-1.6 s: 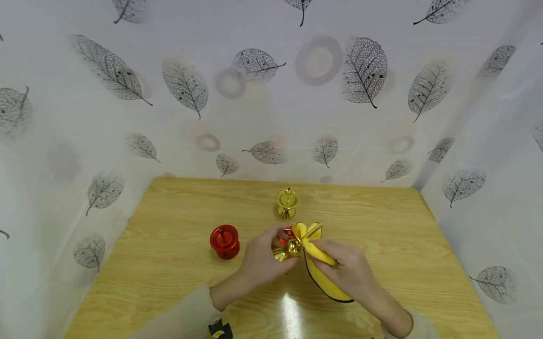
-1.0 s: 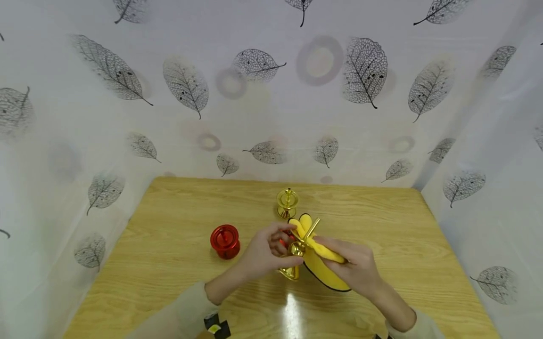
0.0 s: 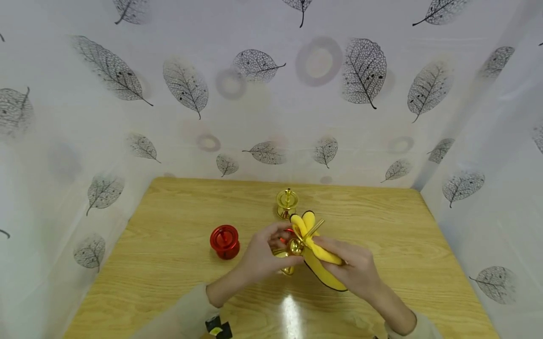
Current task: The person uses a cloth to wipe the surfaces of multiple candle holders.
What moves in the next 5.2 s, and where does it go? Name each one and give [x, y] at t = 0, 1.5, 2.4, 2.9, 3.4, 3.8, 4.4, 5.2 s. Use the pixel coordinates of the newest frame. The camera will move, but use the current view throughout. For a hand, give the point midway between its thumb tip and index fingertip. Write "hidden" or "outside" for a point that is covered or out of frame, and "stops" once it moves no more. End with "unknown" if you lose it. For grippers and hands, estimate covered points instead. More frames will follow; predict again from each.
gold candle holder: [296, 246] [294, 249] [293, 249] [292, 243] [298, 235] stops
yellow cloth with black trim: [319, 256] [323, 272] [320, 270] [326, 257] [327, 254] [318, 255] [318, 255] [315, 259]
left hand: [299, 243] [296, 244] [294, 245] [295, 240] [299, 229] [301, 226] stops
right hand: [316, 251] [310, 250] [313, 247] [330, 235] [334, 229] [323, 231] [318, 233] [315, 236]

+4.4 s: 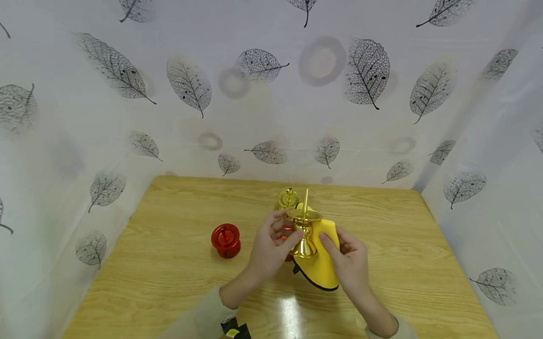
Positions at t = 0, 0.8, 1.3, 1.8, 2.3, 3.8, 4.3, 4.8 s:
yellow cloth with black trim: [320, 254] [317, 258] [323, 256] [322, 261] stops
right hand: [320, 233] [317, 236] [323, 233] [322, 235] [325, 235] [330, 238] [325, 238] [322, 238]

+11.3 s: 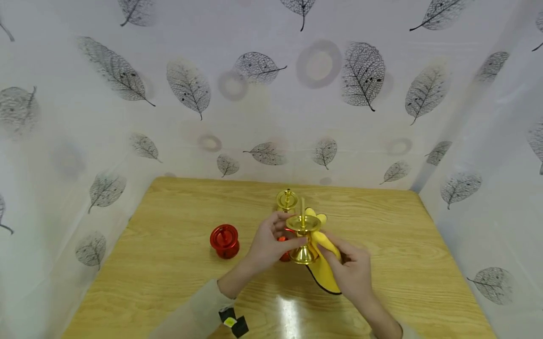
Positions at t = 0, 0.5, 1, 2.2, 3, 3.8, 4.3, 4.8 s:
gold candle holder: [303, 235] [301, 237] [284, 234] [216, 197] [221, 202] [234, 204] stops
yellow cloth with black trim: [323, 257] [322, 259] [334, 256] [347, 251] [348, 252] [347, 252] [345, 251] [331, 240]
left hand: [302, 228] [299, 229] [280, 227] [212, 191] [218, 197] [231, 200] [233, 201] [219, 200]
right hand: [320, 241] [320, 246] [339, 243] [355, 233] [357, 234] [353, 234] [352, 232] [336, 218]

